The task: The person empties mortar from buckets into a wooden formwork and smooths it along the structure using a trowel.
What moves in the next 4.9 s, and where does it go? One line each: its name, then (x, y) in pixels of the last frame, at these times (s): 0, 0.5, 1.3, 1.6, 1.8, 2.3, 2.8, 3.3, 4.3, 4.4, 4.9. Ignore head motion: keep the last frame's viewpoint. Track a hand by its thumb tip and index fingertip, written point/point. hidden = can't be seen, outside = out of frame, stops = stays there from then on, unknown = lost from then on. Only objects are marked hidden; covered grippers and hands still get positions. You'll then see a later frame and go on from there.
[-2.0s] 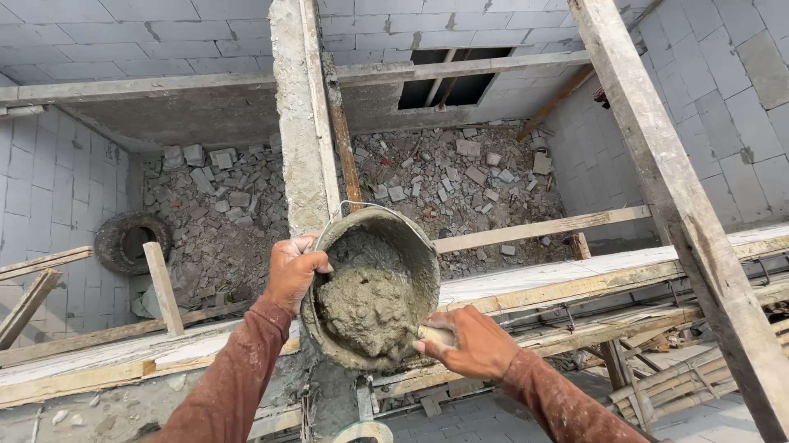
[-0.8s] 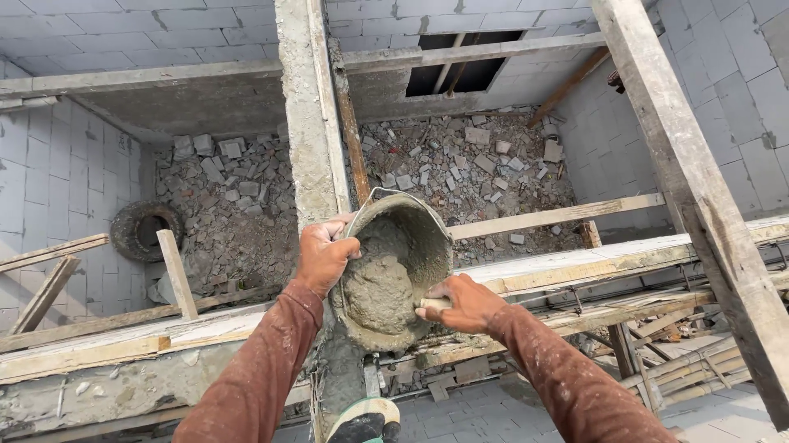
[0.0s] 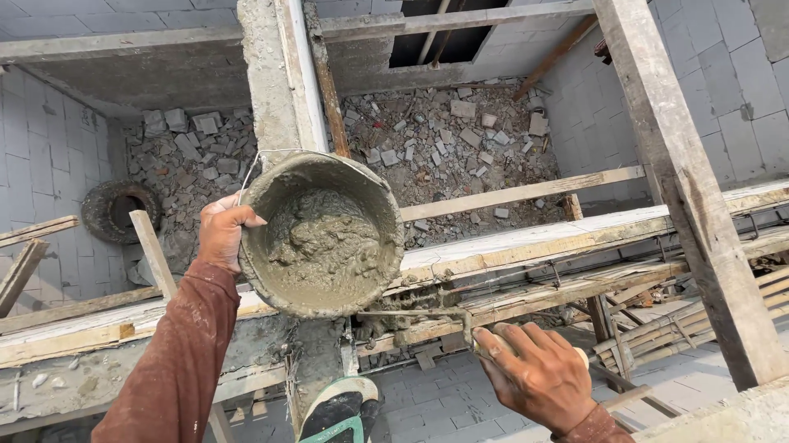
mortar-coated grey bucket: (322, 234) (323, 236) (322, 240) (329, 234) (329, 235) (322, 240) (351, 247) (349, 253) (324, 235) (332, 239) (404, 261)
wooden-handled trowel: (461, 317) (463, 317) (423, 338) (428, 324) (385, 329) (425, 313) (408, 223) (376, 294) (465, 323) (418, 323) (546, 281)
left hand: (252, 220)/(264, 202) (255, 223)/(266, 206) (255, 216)/(266, 197) (262, 220)/(274, 203) (261, 215)/(271, 193) (259, 218)/(270, 201) (305, 238)/(308, 240) (310, 229)/(309, 234) (260, 221)/(272, 198) (272, 221)/(283, 204) (377, 238)/(361, 245)
right hand: (487, 360)/(479, 327) (487, 354)/(475, 325) (448, 373)/(432, 344) (450, 358)/(442, 335) (397, 361)/(399, 346) (438, 348)/(439, 325) (416, 253)/(427, 249) (381, 305)/(395, 292) (484, 365)/(475, 337) (442, 362)/(432, 337) (555, 329)/(561, 297)

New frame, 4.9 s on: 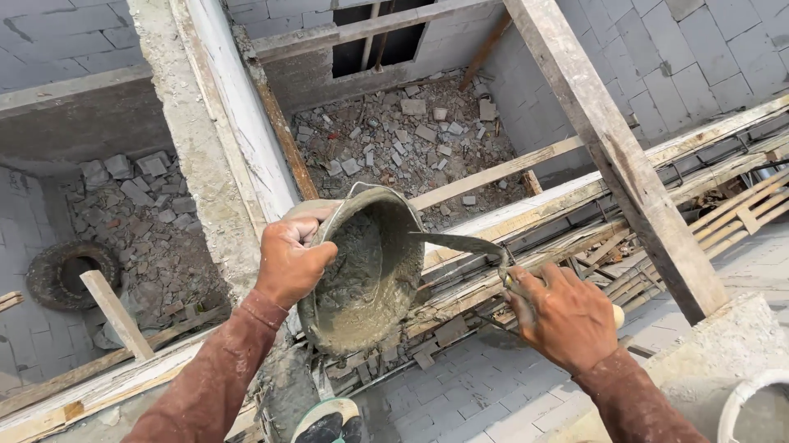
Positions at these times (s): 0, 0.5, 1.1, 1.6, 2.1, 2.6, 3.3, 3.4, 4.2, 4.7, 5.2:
mortar-coated grey bucket: (357, 265) (455, 242) (470, 240) (469, 244) (473, 244) (468, 244) (471, 243) (476, 237) (468, 246) (463, 239) (439, 235)
wooden-handled trowel: (497, 255) (481, 276) (500, 314) (496, 293) (511, 310) (486, 304) (465, 289) (490, 292) (489, 296) (490, 345) (463, 351)
left hand: (327, 248)/(311, 258) (471, 241)/(474, 233) (476, 227)/(474, 223) (476, 248)/(481, 244) (489, 239)/(498, 226) (484, 246)/(488, 238) (481, 248)/(483, 247) (480, 247)/(482, 245) (486, 249)/(495, 237) (457, 218)/(466, 206) (429, 222)/(420, 224)
right hand: (514, 298)/(514, 266) (484, 311)/(483, 289) (513, 337)/(505, 332) (507, 318)/(511, 311) (497, 344)/(512, 330) (478, 333)/(487, 325) (471, 318)/(475, 300) (477, 339)/(484, 318) (489, 335)/(490, 314) (473, 360)/(480, 355) (445, 367)/(455, 361)

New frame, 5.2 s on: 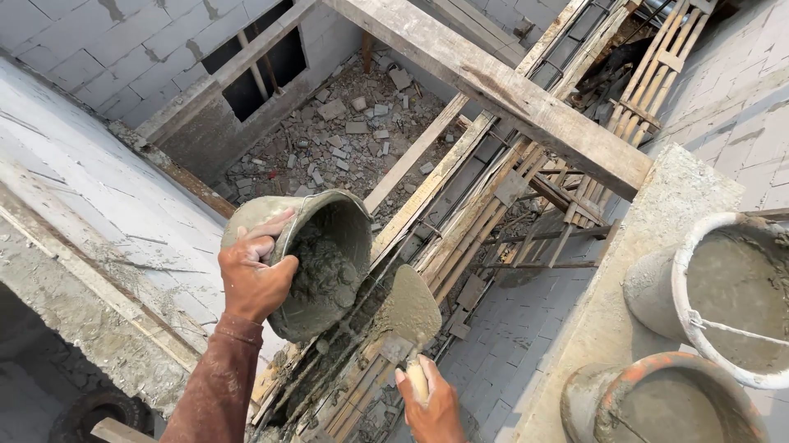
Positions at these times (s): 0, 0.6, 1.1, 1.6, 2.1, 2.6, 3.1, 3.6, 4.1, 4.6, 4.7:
mortar-coated grey bucket: (303, 261) (320, 259) (310, 261) (310, 265) (308, 270) (312, 265) (315, 261) (314, 259) (318, 257) stops
wooden-handled trowel: (413, 342) (358, 294) (403, 269) (400, 269) (345, 249) (315, 297) (330, 255) (324, 279) (380, 224) (358, 300) (357, 300)
left hand: (284, 255)/(278, 262) (326, 261)/(312, 271) (276, 249)/(270, 254) (287, 251)/(286, 240) (273, 259)/(272, 258) (293, 253)/(282, 251) (289, 254)/(288, 248) (299, 239)/(286, 242) (304, 244)/(306, 227) (335, 244)/(325, 248) (330, 238)/(327, 236)
right hand: (398, 370)/(413, 354) (358, 306)/(371, 291) (441, 286)/(426, 271) (416, 305)/(413, 279) (357, 293)/(360, 276) (332, 334)/(334, 320) (338, 297)/(341, 275) (349, 317)/(349, 308) (379, 255)/(392, 247) (360, 302)/(377, 313) (364, 304)/(381, 313)

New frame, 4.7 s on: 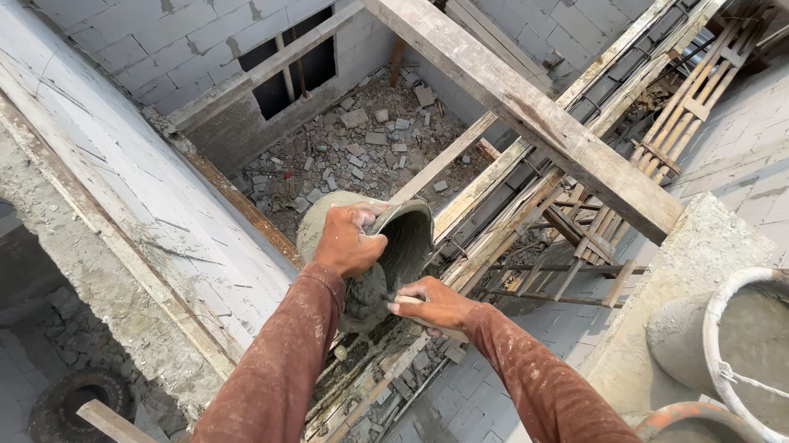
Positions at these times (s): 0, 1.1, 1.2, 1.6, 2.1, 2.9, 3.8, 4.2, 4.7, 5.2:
mortar-coated grey bucket: (366, 253) (273, 282) (273, 292) (283, 296) (291, 304) (266, 302) (276, 300) (270, 306) (344, 312) (348, 328)
wooden-handled trowel: (387, 299) (452, 326) (458, 308) (429, 362) (426, 334) (409, 377) (367, 365) (373, 371) (387, 279) (388, 362)
left hand: (375, 235)/(371, 233) (238, 279)/(226, 301) (239, 289)/(232, 304) (246, 293)/(232, 312) (241, 310)/(222, 334) (227, 313)/(212, 336) (241, 314)/(222, 337) (238, 314)/(213, 341) (321, 313)/(297, 332) (347, 344)/(329, 356)
right hand: (395, 304)/(407, 315) (442, 353)/(452, 335) (451, 358)/(460, 332) (459, 401)/(450, 361) (451, 373)/(459, 342) (402, 418)/(411, 401) (388, 396)/(384, 380) (402, 394)/(400, 379) (391, 311)/(408, 299) (392, 353)/(390, 368)

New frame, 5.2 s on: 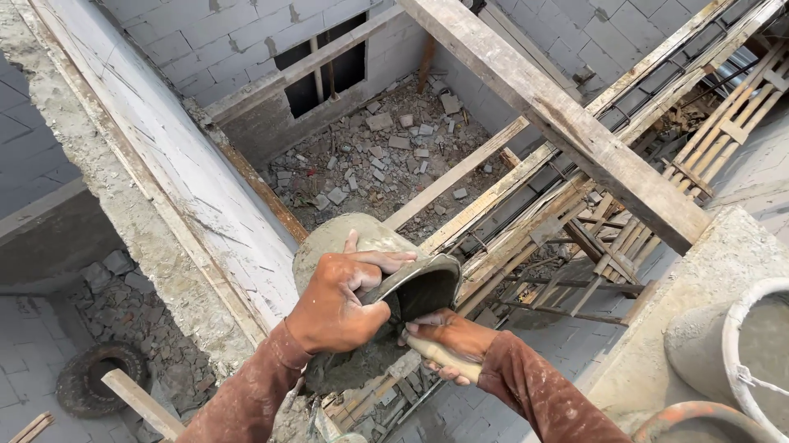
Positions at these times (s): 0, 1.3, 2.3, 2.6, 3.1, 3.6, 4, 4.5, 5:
mortar-coated grey bucket: (376, 285) (347, 260) (363, 283) (379, 301) (385, 286) (377, 290) (376, 286) (373, 289) (385, 283)
wooden-handled trowel: (404, 335) (435, 305) (411, 309) (398, 322) (383, 279) (374, 303) (365, 292) (385, 297) (381, 295)
left hand: (374, 300)/(356, 308) (322, 256)/(298, 276) (330, 275)/(308, 286) (345, 272)/(330, 273) (367, 256)/(361, 256) (359, 259)/(348, 258) (361, 252)/(363, 247) (363, 251)/(381, 237) (377, 248)/(376, 248)
right hand: (409, 325)/(406, 341) (430, 308)/(424, 304) (414, 352)/(418, 317) (404, 363)/(415, 352) (393, 320)/(392, 297) (398, 345)/(396, 338) (401, 325)/(393, 305) (412, 316)/(404, 294) (425, 354)/(398, 301)

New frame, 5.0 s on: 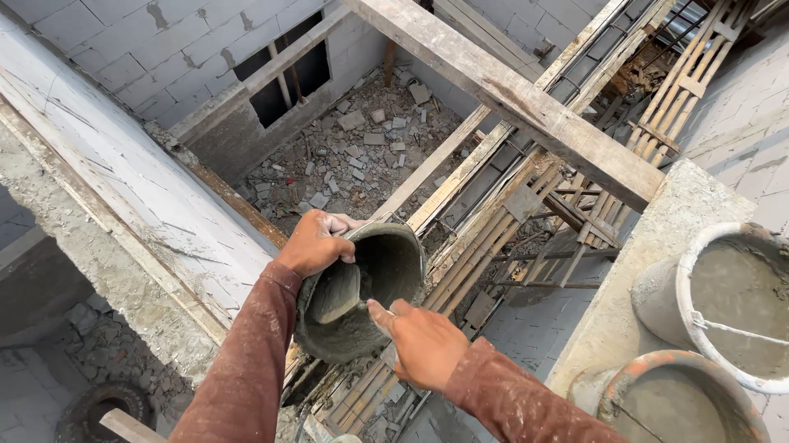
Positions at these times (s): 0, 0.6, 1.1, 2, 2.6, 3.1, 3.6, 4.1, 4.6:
mortar-coated grey bucket: (359, 289) (358, 286) (356, 293) (355, 295) (355, 302) (310, 248) (321, 264) (361, 263) (269, 256)
wooden-handled trowel: (356, 302) (363, 289) (368, 306) (361, 324) (356, 336) (412, 300) (440, 334) (392, 329) (420, 316)
left hand: (345, 256)/(345, 256) (347, 252)/(351, 246) (348, 251)/(359, 235) (384, 280)/(379, 277) (340, 279)/(322, 284) (273, 249)/(258, 266) (291, 267)/(273, 285) (350, 292)/(337, 301) (230, 264)/(214, 291)
right hand: (407, 352)/(375, 304) (393, 329)/(382, 301) (387, 341)/(391, 326) (404, 295)/(412, 285) (362, 329)/(354, 356) (403, 305)/(397, 314) (426, 346)/(435, 340) (400, 324)/(404, 348) (400, 336)/(407, 312)

